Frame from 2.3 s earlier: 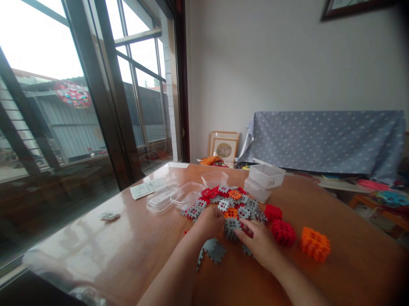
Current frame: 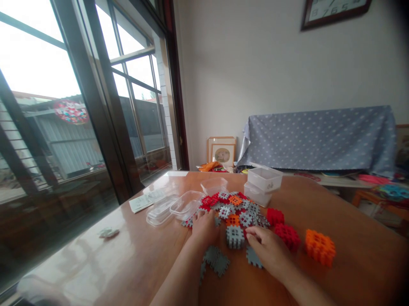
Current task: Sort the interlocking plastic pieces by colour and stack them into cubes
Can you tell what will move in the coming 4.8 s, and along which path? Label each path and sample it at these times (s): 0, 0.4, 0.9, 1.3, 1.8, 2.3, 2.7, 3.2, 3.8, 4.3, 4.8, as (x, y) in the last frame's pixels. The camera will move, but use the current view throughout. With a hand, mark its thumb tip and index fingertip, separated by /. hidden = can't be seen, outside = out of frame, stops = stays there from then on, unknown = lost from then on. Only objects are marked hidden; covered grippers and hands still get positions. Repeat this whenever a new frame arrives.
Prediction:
grey lattice piece: hidden hidden hidden hidden hidden (219, 208) (243, 221) (235, 227) (235, 232) stops
left hand: (218, 226)/(216, 216) (217, 222)/(214, 212) (221, 224)/(226, 212) (222, 226)/(221, 220) (216, 217)/(217, 217) (222, 210)/(224, 210) (234, 227)/(241, 220) (234, 237)/(235, 219) (235, 246)/(234, 223) (234, 246)/(232, 232) (234, 249)/(231, 234)
right hand: (249, 235)/(244, 235) (248, 234)/(244, 234) (248, 234)/(243, 235) (248, 234)/(243, 233) (247, 234)/(244, 236) (253, 224)/(249, 222) (254, 225)/(250, 217) (252, 226)/(249, 221) (251, 229)/(248, 226) (247, 233)/(243, 229) (247, 233)/(243, 229)

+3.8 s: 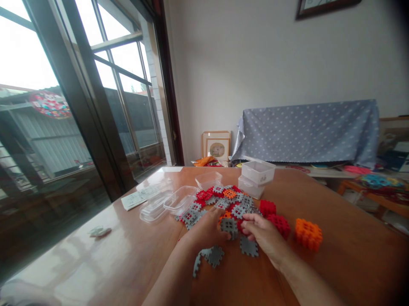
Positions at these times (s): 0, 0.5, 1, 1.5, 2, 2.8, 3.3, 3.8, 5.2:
left hand: (229, 238)/(228, 216) (228, 238)/(226, 225) (228, 241)/(226, 226) (227, 237)/(223, 221) (200, 214)/(204, 211) (210, 211)/(214, 206) (210, 202)/(210, 198) unknown
right hand: (244, 221)/(242, 218) (240, 225)/(236, 221) (240, 225)/(237, 222) (242, 224)/(239, 217) (246, 220)/(243, 216) (251, 220)/(248, 211) (247, 222)/(241, 217) (244, 225)/(239, 222) (244, 223)/(239, 222)

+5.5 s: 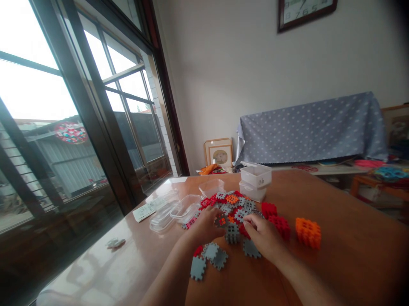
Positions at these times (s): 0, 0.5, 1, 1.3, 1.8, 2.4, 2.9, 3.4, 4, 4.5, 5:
grey lattice piece: (221, 220) (232, 227) (231, 227) (231, 227) (231, 227) (231, 227) (231, 227) (231, 227) (231, 227) hidden hidden
left hand: (223, 233)/(224, 216) (233, 242)/(235, 222) (221, 215)/(227, 214) (220, 213)/(235, 213) (218, 214)/(234, 214) (217, 213)/(234, 215) (217, 214)/(231, 217) (191, 210)/(199, 212) (205, 228)/(208, 225) (229, 240)/(228, 214) (234, 251)/(232, 224)
right hand: (246, 222)/(242, 222) (246, 223)/(242, 222) (242, 229)/(235, 223) (239, 235)/(232, 225) (239, 235)/(232, 230) (239, 238)/(230, 229) (241, 233)/(237, 221) (241, 225)/(238, 221) (245, 222)/(243, 217) (248, 218)/(244, 217) (245, 220)/(241, 221)

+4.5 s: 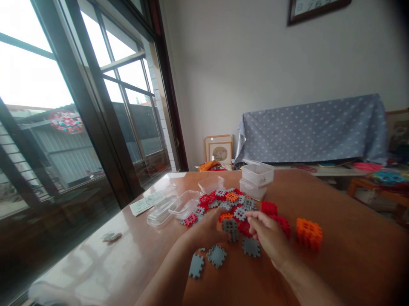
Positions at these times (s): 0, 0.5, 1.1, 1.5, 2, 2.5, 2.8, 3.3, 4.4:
left hand: (229, 238)/(228, 212) (233, 250)/(232, 222) (233, 250)/(230, 226) stops
right hand: (250, 217)/(246, 216) (247, 219)/(242, 219) (257, 211)/(251, 211) (256, 211)/(251, 212) (255, 212)/(250, 214) stops

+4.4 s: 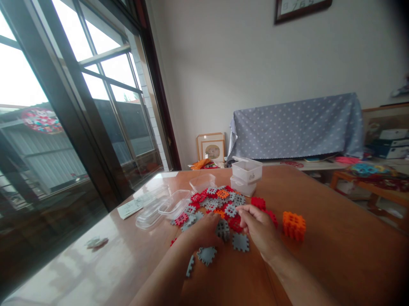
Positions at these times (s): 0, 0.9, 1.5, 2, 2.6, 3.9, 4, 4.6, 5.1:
stack of grey lattice pieces: (223, 230) (223, 229) (222, 232) (223, 231) (225, 229) (165, 232) (163, 232) (165, 233) (161, 233)
left hand: (221, 246)/(221, 226) (225, 249)/(223, 223) (214, 238)/(214, 234) (222, 250)/(221, 219) (224, 245)/(223, 225) (166, 247)/(167, 229) (164, 248)/(166, 228) (163, 250)/(166, 226) (167, 245)/(165, 216)
right hand: (240, 210)/(237, 212) (232, 232)/(227, 221) unknown

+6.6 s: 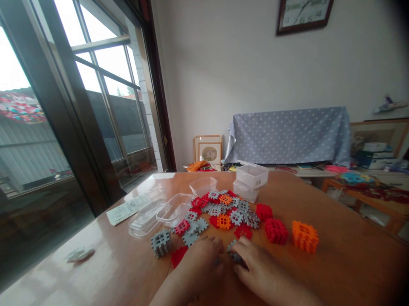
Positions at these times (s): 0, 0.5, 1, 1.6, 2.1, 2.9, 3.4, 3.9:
solid grey toothed tile: (235, 251) (228, 251) (228, 250) (227, 247) (229, 248) (229, 249) stops
solid grey toothed tile: (214, 247) (214, 236) (214, 232) (225, 242) (229, 244) (229, 245) stops
solid grey toothed tile: (201, 252) (201, 252) (201, 252) (201, 252) (201, 252) (203, 248) (204, 249) (201, 228)
left hand: (218, 265)/(222, 261) (215, 232)/(217, 236) (211, 228)/(209, 222) (219, 238)/(218, 231) (199, 230)/(201, 227) (200, 253)/(201, 245) (200, 256)/(201, 257) (195, 233)/(196, 237)
right hand: (242, 266)/(236, 263) (240, 262)/(233, 259) (232, 258)/(232, 249) (232, 255)/(225, 228) (234, 255)/(230, 236) (233, 253)/(231, 237) (235, 244)/(233, 235) (235, 242)/(233, 235)

